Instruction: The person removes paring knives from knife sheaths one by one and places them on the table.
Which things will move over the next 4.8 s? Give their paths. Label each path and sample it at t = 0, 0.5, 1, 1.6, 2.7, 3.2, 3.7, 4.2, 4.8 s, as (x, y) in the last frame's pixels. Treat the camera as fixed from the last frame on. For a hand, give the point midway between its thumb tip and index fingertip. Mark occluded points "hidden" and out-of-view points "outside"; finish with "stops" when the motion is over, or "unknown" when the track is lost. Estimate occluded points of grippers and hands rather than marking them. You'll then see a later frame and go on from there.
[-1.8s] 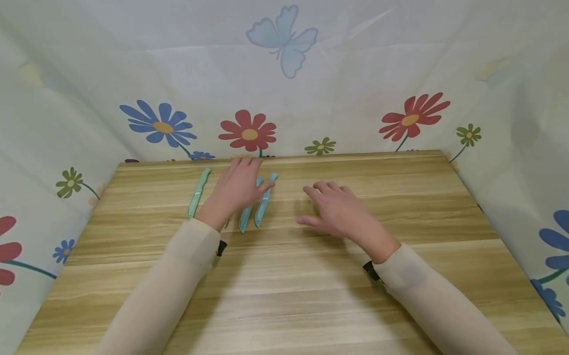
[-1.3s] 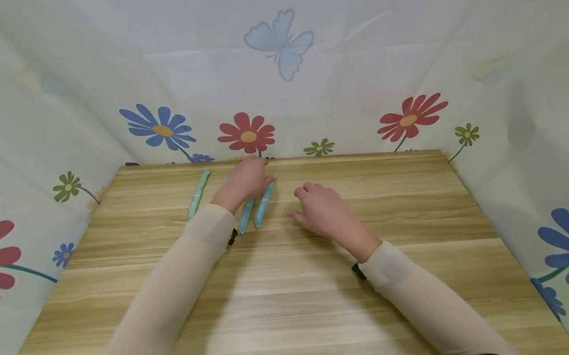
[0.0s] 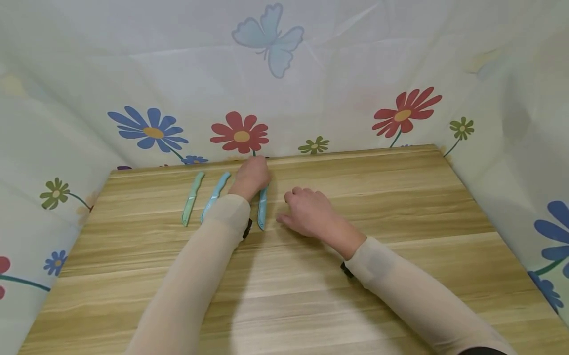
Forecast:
blue-handled paring knife: (264, 193) (268, 194) (271, 193) (273, 187) (277, 184) (277, 190) (277, 196) stops
blue knife sheath: (261, 216) (273, 211) (278, 209) (285, 205) (300, 193) (300, 191) (302, 194) stops
left hand: (259, 172) (258, 174) (259, 173) (258, 174) (257, 170) (253, 183) (253, 193) (256, 198) (260, 189)
right hand: (279, 211) (276, 220) (279, 219) (285, 212) (301, 198) (304, 193) (305, 196) stops

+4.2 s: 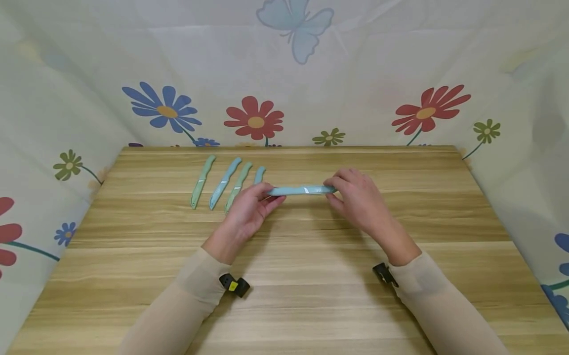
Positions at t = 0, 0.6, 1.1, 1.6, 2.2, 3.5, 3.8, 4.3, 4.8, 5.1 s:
left hand: (268, 187) (272, 179) (292, 189) (290, 190) (285, 189) (288, 194) stops
right hand: (319, 191) (319, 192) (321, 190) (321, 191) (319, 192) (309, 197) stops

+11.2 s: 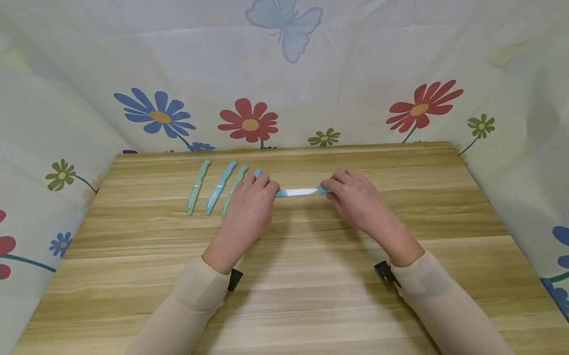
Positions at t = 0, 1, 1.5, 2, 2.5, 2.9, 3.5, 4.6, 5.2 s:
blue-handled paring knife: (283, 193) (299, 199) (323, 208) (348, 215) (357, 213) (356, 208) (357, 207) (357, 239) (357, 239)
blue knife sheath: (324, 190) (353, 188) (367, 197) (372, 207) (372, 213) (371, 217) (370, 231) stops
left hand: (269, 192) (283, 201) (305, 208) (325, 216) (335, 217) (337, 216) (343, 219) (339, 212) (314, 202)
right hand: (318, 191) (341, 189) (352, 195) (356, 203) (357, 213) (356, 214) (354, 210) (353, 202) (338, 198)

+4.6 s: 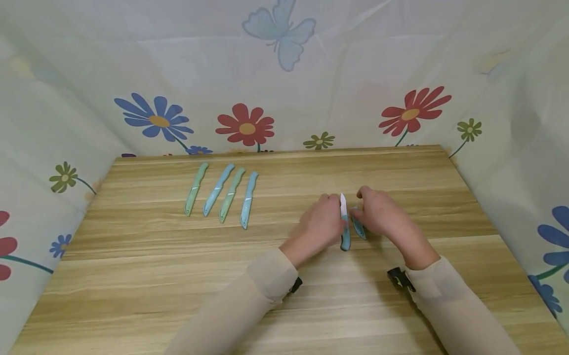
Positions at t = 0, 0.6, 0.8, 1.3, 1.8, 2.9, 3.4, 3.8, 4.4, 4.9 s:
blue paring knife in sheath: (248, 199) (248, 199) (248, 199) (248, 199) (248, 199) (248, 199) (249, 210) (255, 208) (270, 202) (272, 198)
left hand: (333, 213) (309, 204) (299, 200) (275, 191) (254, 182) (252, 173) (250, 173) (251, 174) stops
right hand: (347, 203) (332, 199) (327, 199) (310, 200) (293, 204) (285, 207) (284, 207) (280, 208) (276, 218) (282, 214)

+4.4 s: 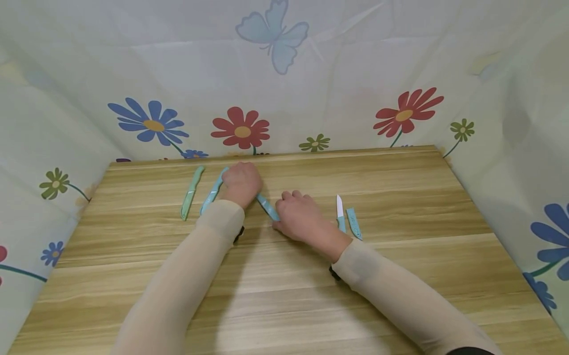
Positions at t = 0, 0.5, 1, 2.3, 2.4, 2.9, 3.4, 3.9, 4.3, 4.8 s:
blue paring knife in sheath: (266, 204) (266, 203) (271, 195) (280, 192) (280, 192) (279, 192) stops
left hand: (247, 181) (249, 180) (251, 170) (252, 179) (253, 181) (254, 188) (254, 189) (255, 188) (256, 184) (264, 184)
right hand: (273, 220) (278, 216) (284, 209) (303, 195) (303, 195) (305, 193) stops

